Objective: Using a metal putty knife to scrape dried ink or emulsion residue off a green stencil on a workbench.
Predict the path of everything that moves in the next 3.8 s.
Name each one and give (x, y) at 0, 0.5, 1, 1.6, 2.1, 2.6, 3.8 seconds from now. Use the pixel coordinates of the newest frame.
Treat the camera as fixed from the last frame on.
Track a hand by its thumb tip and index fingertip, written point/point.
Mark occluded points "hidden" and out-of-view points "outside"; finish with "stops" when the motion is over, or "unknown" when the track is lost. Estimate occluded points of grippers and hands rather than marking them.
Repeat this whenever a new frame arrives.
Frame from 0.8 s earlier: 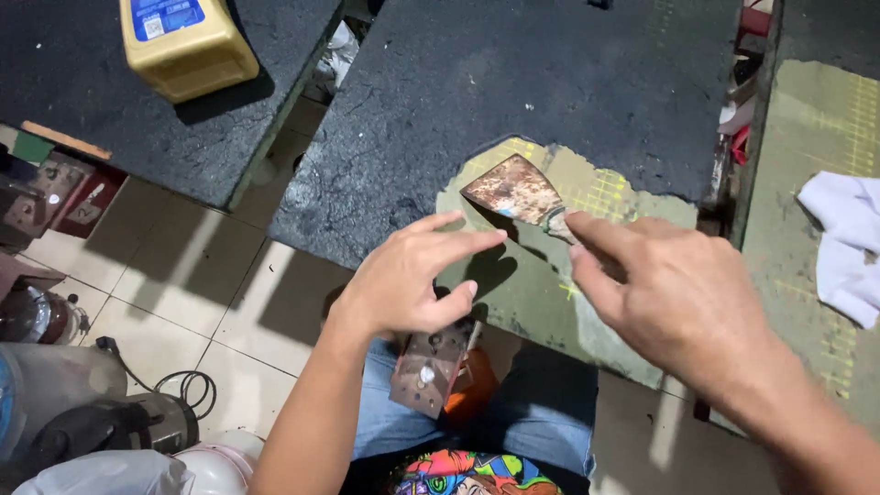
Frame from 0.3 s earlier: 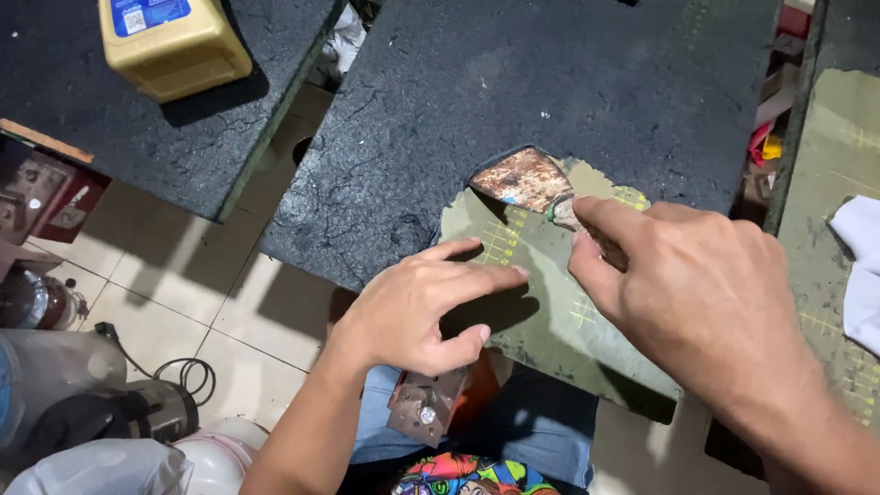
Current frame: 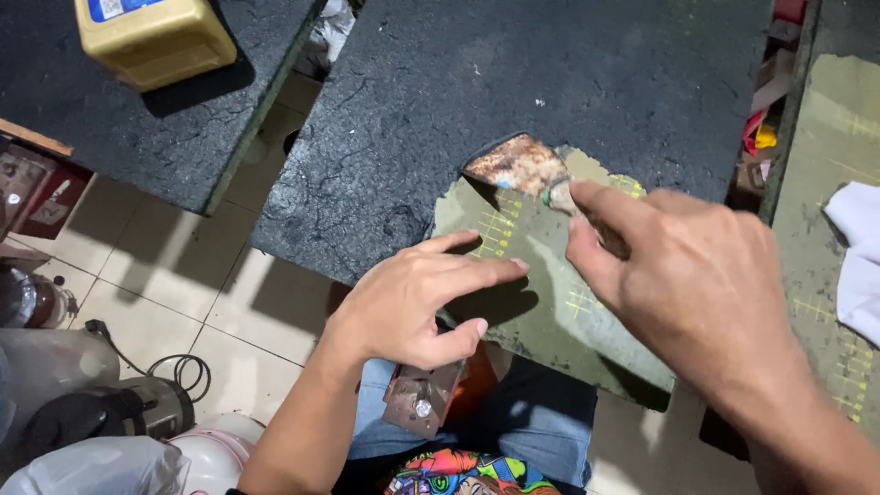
rusty metal putty knife: (547, 187) (554, 202) (568, 204) (748, 78) (662, 195) (546, 212) (529, 199)
left hand: (484, 318)/(520, 269) (483, 313)/(522, 265) (472, 303)/(512, 256) (502, 199)/(494, 138) (501, 146)/(493, 84) (454, 291)/(471, 257) (470, 308)/(472, 248)
right hand: (583, 222)/(580, 190) (583, 241)/(581, 206) (606, 243)/(597, 207) (822, 140)/(751, 121) (734, 229)/(718, 186) (604, 243)/(586, 209) (576, 217)/(568, 191)

